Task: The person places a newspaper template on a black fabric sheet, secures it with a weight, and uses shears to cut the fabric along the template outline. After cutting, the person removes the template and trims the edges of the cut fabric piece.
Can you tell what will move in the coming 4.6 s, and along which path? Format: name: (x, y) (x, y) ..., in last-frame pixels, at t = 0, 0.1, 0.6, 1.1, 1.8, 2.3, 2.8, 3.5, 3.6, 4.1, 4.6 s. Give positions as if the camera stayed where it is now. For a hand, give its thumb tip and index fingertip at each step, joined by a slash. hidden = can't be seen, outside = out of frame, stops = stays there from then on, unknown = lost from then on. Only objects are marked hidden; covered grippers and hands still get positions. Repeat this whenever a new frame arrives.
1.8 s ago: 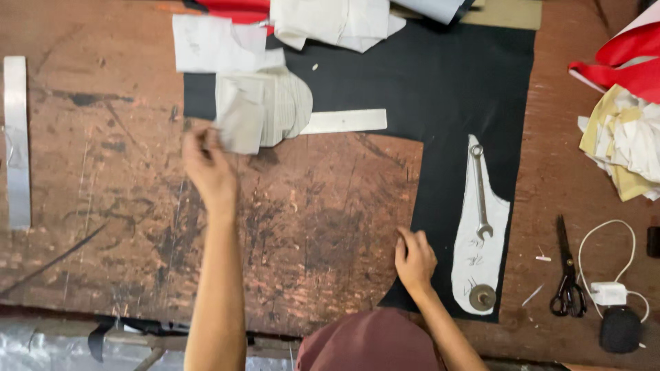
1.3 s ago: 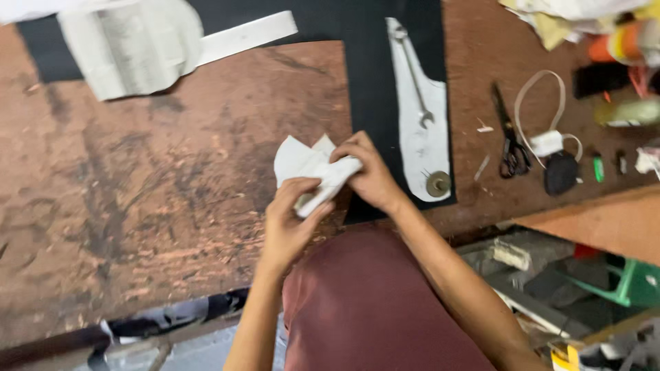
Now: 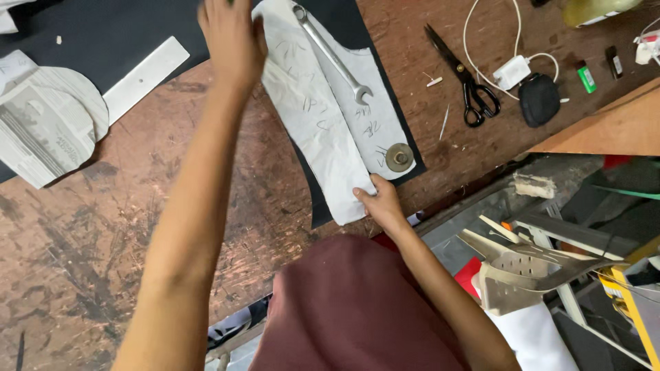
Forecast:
steel wrench: (332, 55) (332, 55) (332, 55) (332, 55) (332, 55) (328, 48) (356, 37) (410, 52) (390, 56) (256, 117) (144, 65)
round metal weight: (399, 158) (399, 158) (399, 158) (399, 158) (398, 152) (422, 107) stops
wide white paper pattern: (309, 113) (311, 114) (310, 124) (300, 118) (157, 157) (154, 174) stops
narrow pointed white paper pattern: (369, 103) (369, 103) (369, 103) (369, 103) (369, 103) (369, 103) (353, 93) (332, 49) (254, 42) (36, 106) outside
left hand: (269, 33)/outside (296, 78)/(287, 39) (304, 115)/(284, 73) (316, 154)/(293, 111) (114, 176)/(70, 172) (342, 148)/(319, 107) (357, 113)/(340, 82) (300, 63)/(293, 52) (222, 71)/(201, 67) (54, 130)/outside (10, 157)/outside
right hand: (353, 191)/(357, 187) (350, 190)/(354, 187) (365, 207)/(371, 209) (368, 205)/(372, 210) (400, 152)/(403, 141) (361, 88)/(370, 70) (369, 63)/(372, 55) (428, 73)/(423, 65) (409, 76)/(403, 68) (286, 126)/(281, 118) (185, 89)/(176, 73)

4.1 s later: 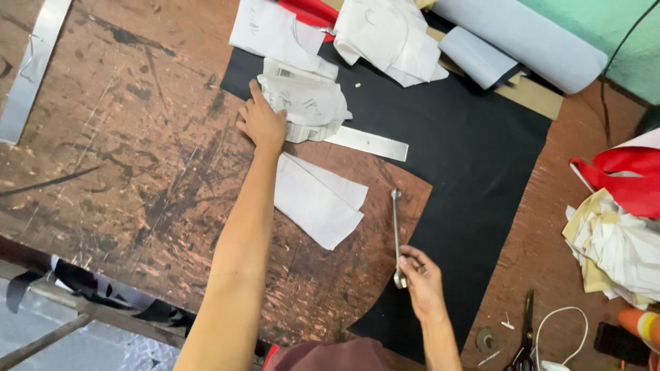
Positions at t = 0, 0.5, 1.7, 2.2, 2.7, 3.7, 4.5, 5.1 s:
steel wrench: (397, 237) (381, 154) (358, 170) stops
newspaper template: (299, 126) (301, 115) (434, 331) (449, 251) (443, 260) (432, 278) (433, 276) (446, 271)
left hand: (286, 112)/(251, 77) (264, 108)/(241, 87) (401, 331)/(438, 293) (449, 240)/(440, 224) (447, 222)/(446, 195) (434, 309)/(444, 277) (443, 319)/(457, 278) (458, 221)/(453, 213)
right hand: (403, 259)/(401, 249) (380, 180)/(384, 168) (463, 306)/(469, 290) (442, 268)/(443, 258) (440, 322)/(441, 312) (447, 337)/(465, 321) (463, 345)/(479, 326) (475, 240)/(510, 209)

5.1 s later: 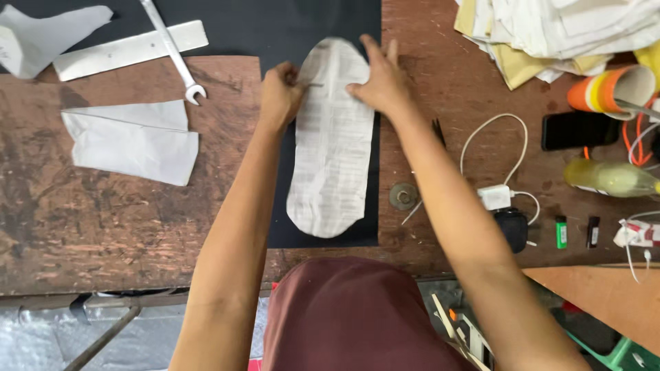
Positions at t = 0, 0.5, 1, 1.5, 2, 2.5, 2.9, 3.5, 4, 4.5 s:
round metal weight: (403, 196) (403, 196) (403, 196) (403, 196) (401, 196) (370, 159) (343, 86) stops
newspaper template: (332, 139) (342, 131) (334, 143) (331, 150) (327, 156) (327, 145) (327, 147) (330, 145) (325, 133) (328, 138)
left hand: (312, 73)/(302, 66) (261, 145)/(287, 132) (333, 181)/(324, 143) (338, 189)/(329, 137) (335, 193)/(330, 139) (337, 194)/(331, 139) (337, 201)/(334, 158) (331, 225)/(327, 201) (358, 207)/(353, 181) (346, 211)/(353, 180)
right hand: (343, 86)/(363, 20) (403, 167)/(390, 157) (355, 222)/(346, 215) (360, 228)/(351, 216) (395, 203)/(401, 184) (367, 156)/(370, 142) (341, 101)/(347, 68) (378, 161)/(384, 144) (360, 59)/(365, 45) (366, 66)/(365, 47)

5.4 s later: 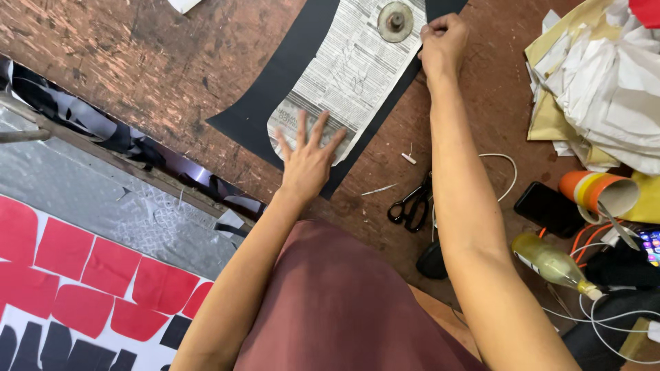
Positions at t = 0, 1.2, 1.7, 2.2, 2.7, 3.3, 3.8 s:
newspaper template: (349, 77) (341, 92) (339, 104) (343, 96) (345, 97) (344, 102) (340, 109)
left hand: (329, 156)/(344, 133) (314, 200)/(317, 173) (284, 154)/(285, 135) (293, 153)/(285, 129) (292, 155)/(286, 133) (289, 158)/(283, 135) (287, 159)/(280, 135)
right hand: (421, 15)/(425, 15) (359, 113)/(369, 89) (338, 157)/(360, 118) (341, 148)/(371, 114) (338, 152)/(369, 118) (343, 158)/(369, 127) (439, 172)/(453, 161)

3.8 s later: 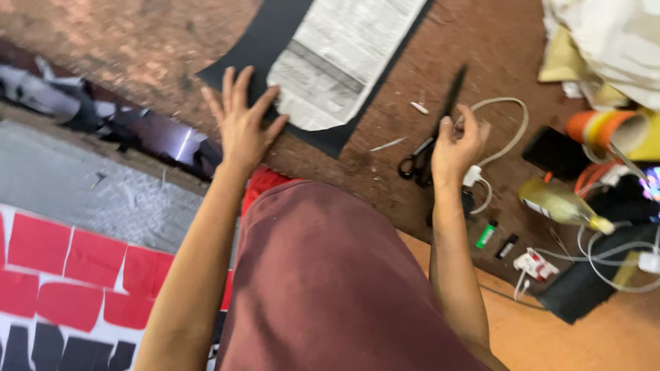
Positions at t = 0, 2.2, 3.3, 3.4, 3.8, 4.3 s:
steel wrench: hidden outside (297, 72) stops
black shears: (438, 129) (438, 129) (438, 129) (443, 123) (449, 131) (415, 174)
left hand: (286, 118)/(277, 91) outside (265, 107)/(268, 95) (281, 139)/(287, 130) (320, 173)/(318, 161) (329, 155)/(323, 148)
right hand: (446, 123)/(460, 109) (355, 152)/(361, 143) (407, 178)/(434, 169) (407, 174)/(430, 170) (436, 174)/(434, 167) (454, 181)/(442, 183)

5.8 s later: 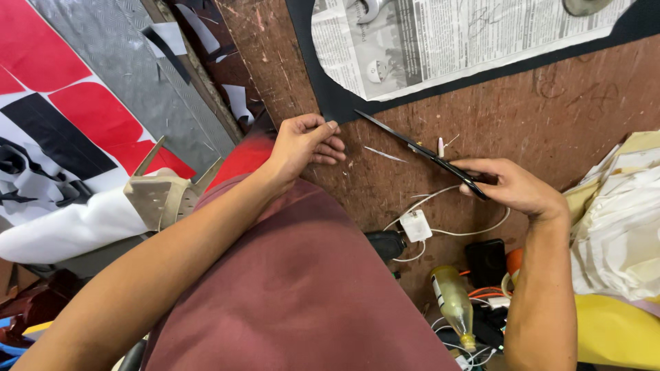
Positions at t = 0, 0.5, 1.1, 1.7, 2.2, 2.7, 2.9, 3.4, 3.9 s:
black shears: (421, 151) (417, 149) (402, 146) (383, 141) (374, 137) (359, 142) (347, 139) (331, 132) (314, 123)
black fabric offcut: hidden hidden hidden (337, 112) (334, 111) (330, 115) (325, 113) (313, 116) (297, 116)
left hand: (331, 123)/(335, 134) (333, 123)/(336, 134) (333, 124)/(336, 134) (335, 125)/(337, 135) (334, 127)/(336, 135) (330, 130)/(329, 139) (325, 132)/(324, 141) (307, 134)/(305, 143) (284, 131)/(281, 141)
right hand: (468, 190)/(450, 168) (465, 185)/(447, 165) (441, 188)/(430, 165) (421, 190)/(414, 167) (407, 188)/(401, 167) (384, 193)/(376, 174) (369, 192)/(360, 175) (342, 190)/(337, 171) (318, 181)/(315, 161)

